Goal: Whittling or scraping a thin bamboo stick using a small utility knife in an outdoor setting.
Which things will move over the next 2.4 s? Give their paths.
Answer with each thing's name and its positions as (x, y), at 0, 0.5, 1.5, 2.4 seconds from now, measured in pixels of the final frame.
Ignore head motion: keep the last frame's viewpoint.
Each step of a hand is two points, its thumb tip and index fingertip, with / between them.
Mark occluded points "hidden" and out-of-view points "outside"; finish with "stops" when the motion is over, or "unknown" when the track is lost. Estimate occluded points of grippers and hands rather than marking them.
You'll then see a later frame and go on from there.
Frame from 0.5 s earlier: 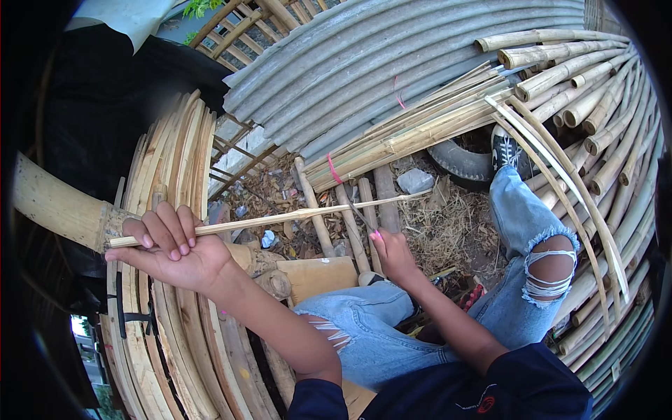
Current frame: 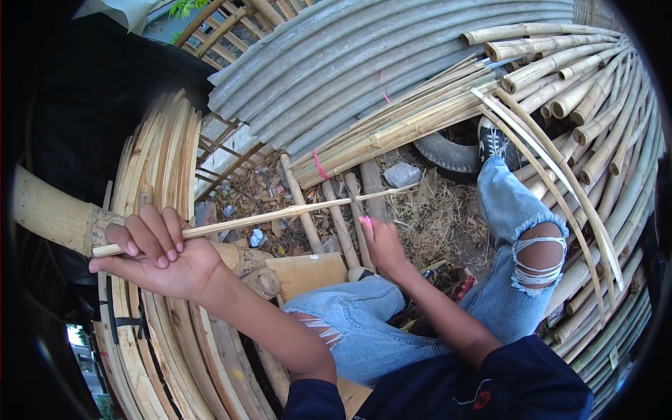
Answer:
thin bamboo stick: (262, 218) (284, 210) (300, 201) (267, 214)
small pink-handled utility knife: (362, 213) (398, 200) stops
left hand: (91, 268)/(131, 249) (87, 263)/(130, 249) (81, 253)/(120, 239) (88, 258)/(128, 244)
right hand: (356, 221)/(364, 229) (395, 201)/(395, 220) (395, 197)/(396, 216) (400, 198)/(403, 215)

